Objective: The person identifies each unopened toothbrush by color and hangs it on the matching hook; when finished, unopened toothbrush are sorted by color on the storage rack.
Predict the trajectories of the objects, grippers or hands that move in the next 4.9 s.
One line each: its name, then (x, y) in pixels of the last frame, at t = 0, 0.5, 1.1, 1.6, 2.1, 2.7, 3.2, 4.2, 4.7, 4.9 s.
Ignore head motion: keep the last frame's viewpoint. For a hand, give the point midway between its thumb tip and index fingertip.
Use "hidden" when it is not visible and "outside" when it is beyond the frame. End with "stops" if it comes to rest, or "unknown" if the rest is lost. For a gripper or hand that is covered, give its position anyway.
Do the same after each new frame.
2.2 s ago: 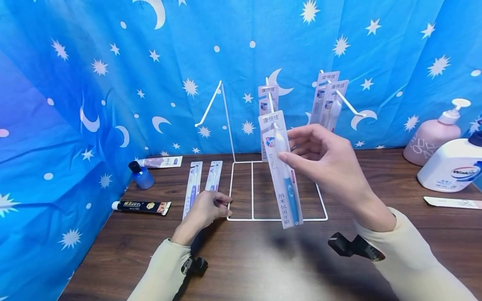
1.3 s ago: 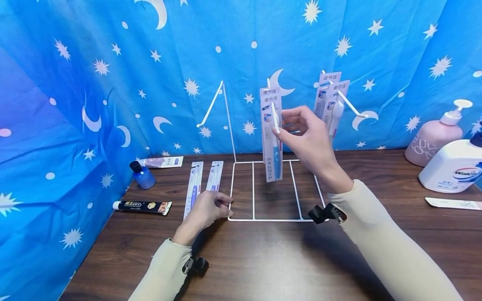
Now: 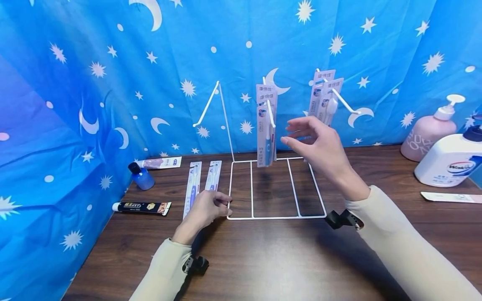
left hand: (234, 206) (235, 206) (235, 206) (235, 206) (234, 206) (235, 203) (223, 178) (217, 170) (219, 168) (222, 165)
right hand: (290, 132) (310, 152) (325, 173) (323, 187) (321, 192) stops

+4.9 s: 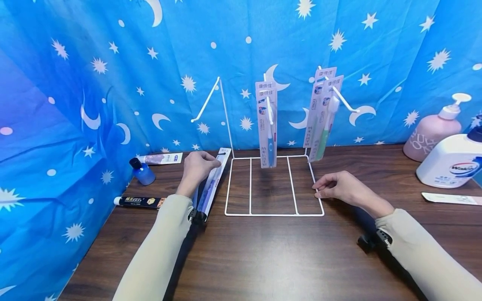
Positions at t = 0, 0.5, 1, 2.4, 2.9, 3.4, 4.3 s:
packaged purple toothbrush: (214, 182) (218, 180) (227, 175) (204, 158) (205, 156) (208, 149) (215, 133)
left hand: (221, 162) (225, 157) (230, 158) (196, 141) (198, 137) (203, 134) (210, 121)

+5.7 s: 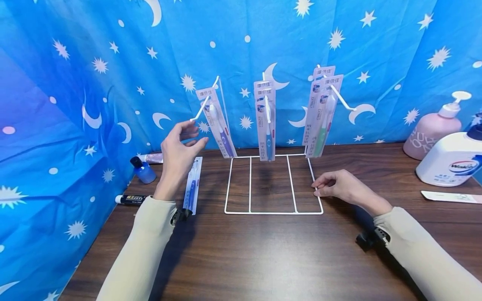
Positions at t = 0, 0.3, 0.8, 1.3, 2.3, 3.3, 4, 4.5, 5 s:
packaged purple toothbrush: (192, 186) (192, 186) (192, 186) (193, 185) (194, 181) hidden hidden hidden (206, 149)
left hand: (204, 130) (197, 141) (195, 157) (199, 166) (198, 156) (180, 136) (193, 135) (197, 135) (201, 131)

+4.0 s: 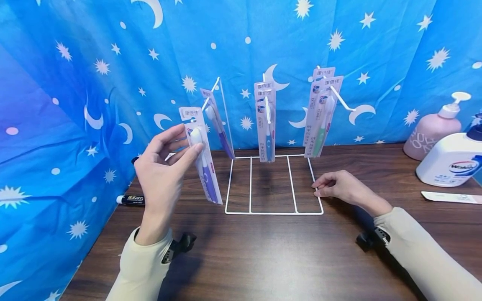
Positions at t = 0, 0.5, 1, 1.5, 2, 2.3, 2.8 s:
packaged purple toothbrush: (202, 156) (206, 154) (209, 149) (212, 139) (214, 131) (215, 128) (216, 124)
left hand: (194, 136) (198, 135) (201, 131) (205, 123) (208, 117) (209, 114) (211, 111)

